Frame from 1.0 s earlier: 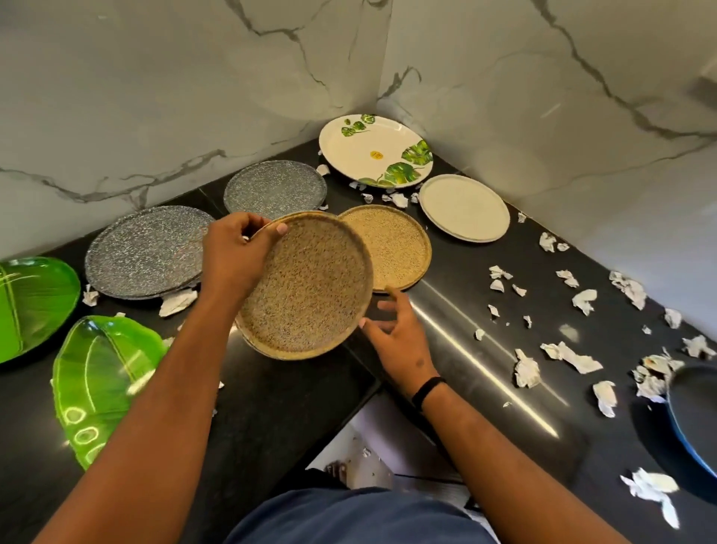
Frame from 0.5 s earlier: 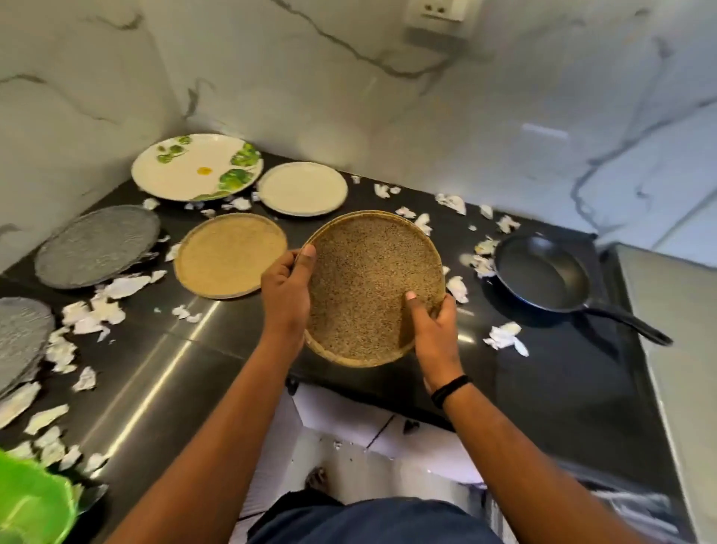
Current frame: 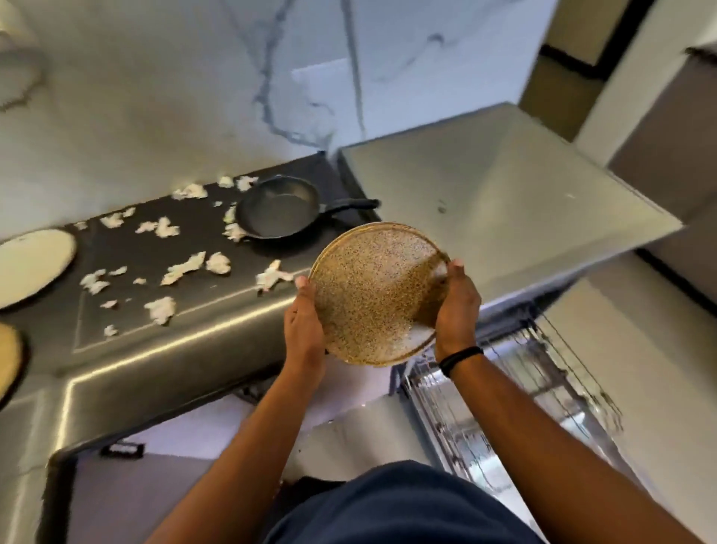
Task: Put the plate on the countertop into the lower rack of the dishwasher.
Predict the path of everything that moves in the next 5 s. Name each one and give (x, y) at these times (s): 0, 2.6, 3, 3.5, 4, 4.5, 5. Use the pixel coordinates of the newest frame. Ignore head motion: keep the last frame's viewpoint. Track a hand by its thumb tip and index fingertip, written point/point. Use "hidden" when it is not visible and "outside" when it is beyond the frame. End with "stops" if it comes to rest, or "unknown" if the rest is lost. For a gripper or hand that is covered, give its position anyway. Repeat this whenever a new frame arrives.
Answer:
brown speckled plate: (379, 294) (481, 358) (480, 358) (492, 382) stops
lower dishwasher wire rack: (510, 415) (510, 415) (510, 415) (504, 395) (527, 418) (515, 404) (526, 396)
left hand: (305, 275)/(332, 283) (425, 344)/(414, 342) (428, 338)/(419, 351) (455, 439)/(451, 441) (465, 460)/(472, 464) (457, 438)/(457, 438) (473, 442)/(471, 436)
right hand: (454, 257)/(431, 275) (459, 391)/(462, 390) (473, 398)/(472, 400) (488, 482)/(488, 483) (511, 510)/(511, 507) (502, 490)/(500, 485) (505, 474)/(507, 473)

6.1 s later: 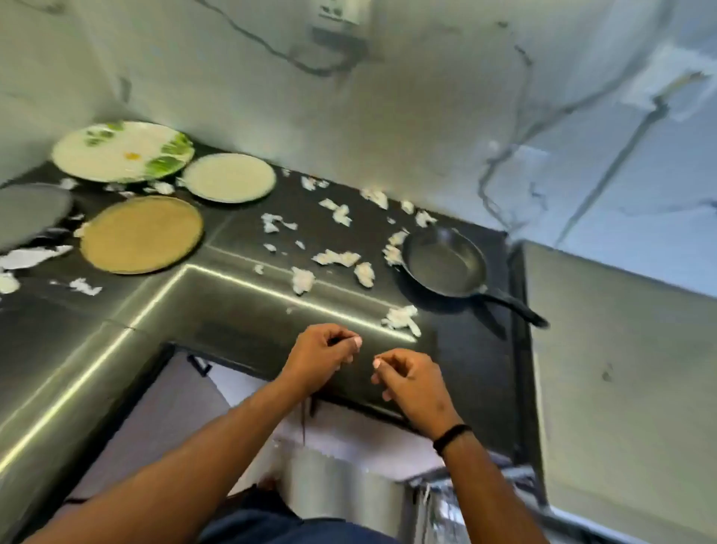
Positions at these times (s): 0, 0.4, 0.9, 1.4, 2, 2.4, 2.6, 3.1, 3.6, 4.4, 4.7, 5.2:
tan speckled plate: (141, 234) (141, 234) (141, 234) (147, 237) (155, 230) (205, 233) (269, 247) (488, 405) outside outside (482, 537) (484, 531)
left hand: (357, 343)/(358, 349) (190, 270)/(194, 275) (129, 257)/(144, 276) (130, 266)/(143, 279) (130, 256)/(145, 274) (165, 261)/(163, 253) (224, 265)/(226, 258) (437, 379)/(448, 369) outside (523, 543)/outside (483, 497)/(478, 490) (490, 499)/(494, 496)
right hand: (379, 365)/(374, 370) (235, 287)/(234, 285) (171, 279)/(161, 238) (191, 269)/(182, 265) (203, 263)/(186, 252) (230, 229)/(240, 201) (311, 235)/(335, 216) (572, 429)/(578, 439) outside outside outside outside

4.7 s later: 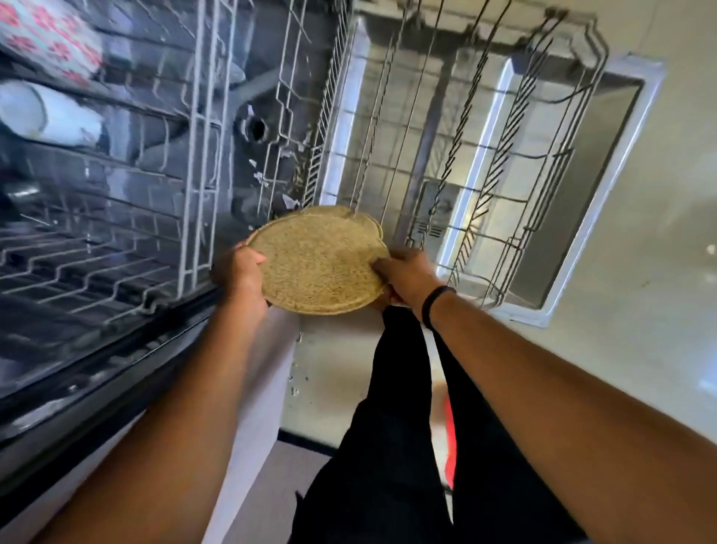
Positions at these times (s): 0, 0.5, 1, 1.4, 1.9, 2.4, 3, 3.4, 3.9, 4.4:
tan speckled plate: (317, 260) (318, 240) (327, 224) stops
left hand: (260, 264)/(261, 255) (271, 236)/(265, 231) (287, 217)/(275, 219) (276, 211)/(268, 215) (250, 231)/(253, 228) (287, 236)/(271, 226) outside/(72, 463) outside outside outside
right hand: (376, 264)/(373, 266) (363, 240)/(368, 240) (375, 232)/(377, 233) (372, 232)/(374, 233) (376, 246)/(376, 246) (384, 251)/(386, 251) (93, 467)/(166, 470) unknown

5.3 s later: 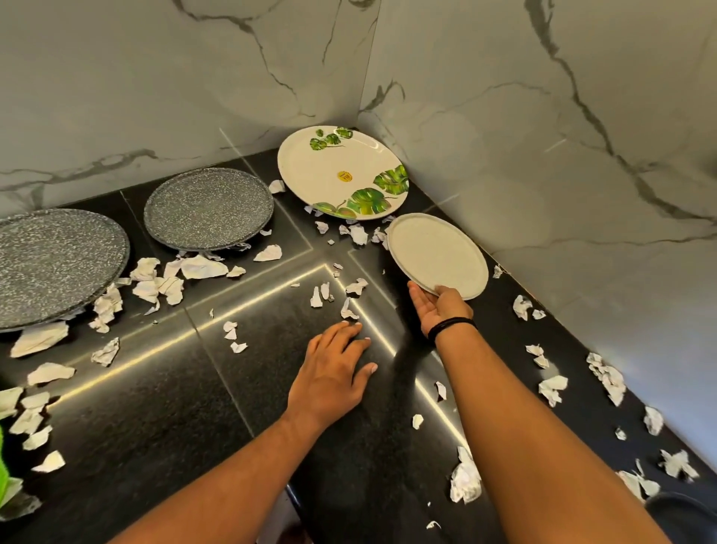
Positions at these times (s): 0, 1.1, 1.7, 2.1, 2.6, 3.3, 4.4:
small white plate: (437, 256) outside hidden hidden outside outside outside
left hand: (371, 365)/(365, 340) (546, 458)/(555, 510) outside unknown
right hand: (429, 291)/(432, 293) outside unknown

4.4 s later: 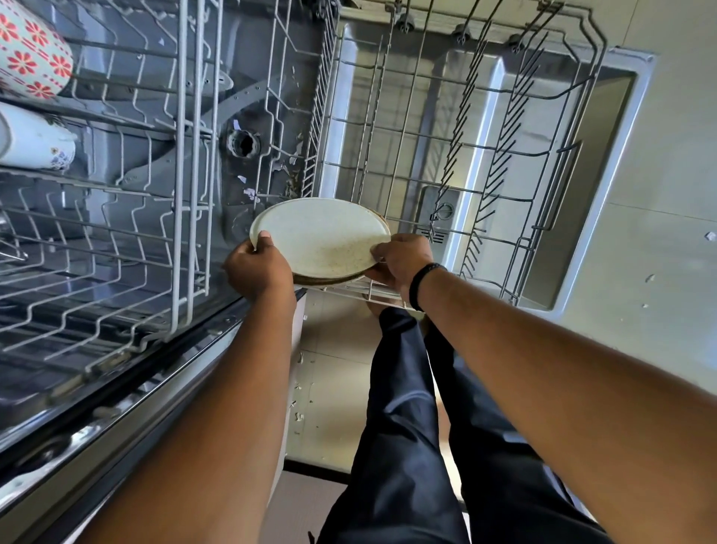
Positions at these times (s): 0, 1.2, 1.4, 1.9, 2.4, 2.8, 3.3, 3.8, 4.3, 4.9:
left hand: (261, 232)/(268, 239) (331, 292)/(336, 290) (344, 363)/(359, 364) unknown
right hand: (370, 253)/(378, 243) (411, 264)/(407, 263) (390, 283)/(373, 287) unknown

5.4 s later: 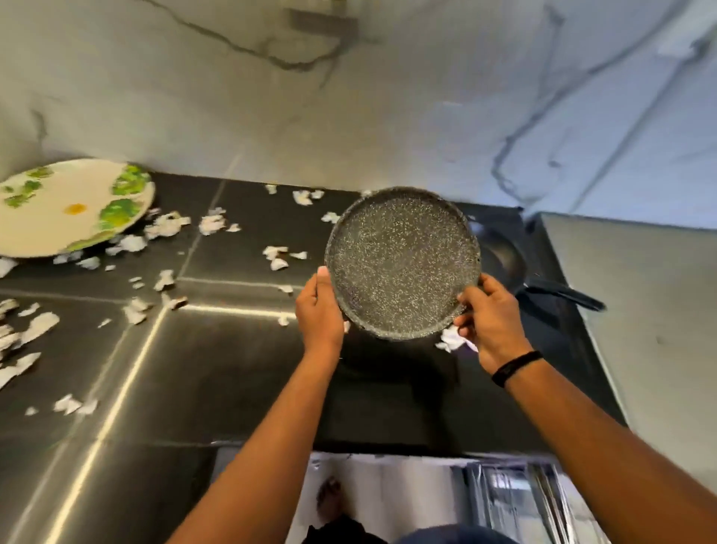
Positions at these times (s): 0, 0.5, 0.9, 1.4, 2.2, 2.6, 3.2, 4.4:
small gray speckled plate: (402, 262) outside outside outside (582, 504) (580, 504) (583, 509) (604, 516)
left hand: (323, 268)/(343, 290) (597, 343)/(609, 355) outside (623, 541)/(625, 541) (566, 470)/(564, 474) (563, 470)/(557, 472) (569, 475)/(565, 479) (583, 500)/(586, 504)
right hand: (464, 295)/(458, 285) outside outside outside (585, 543)/outside outside outside outside

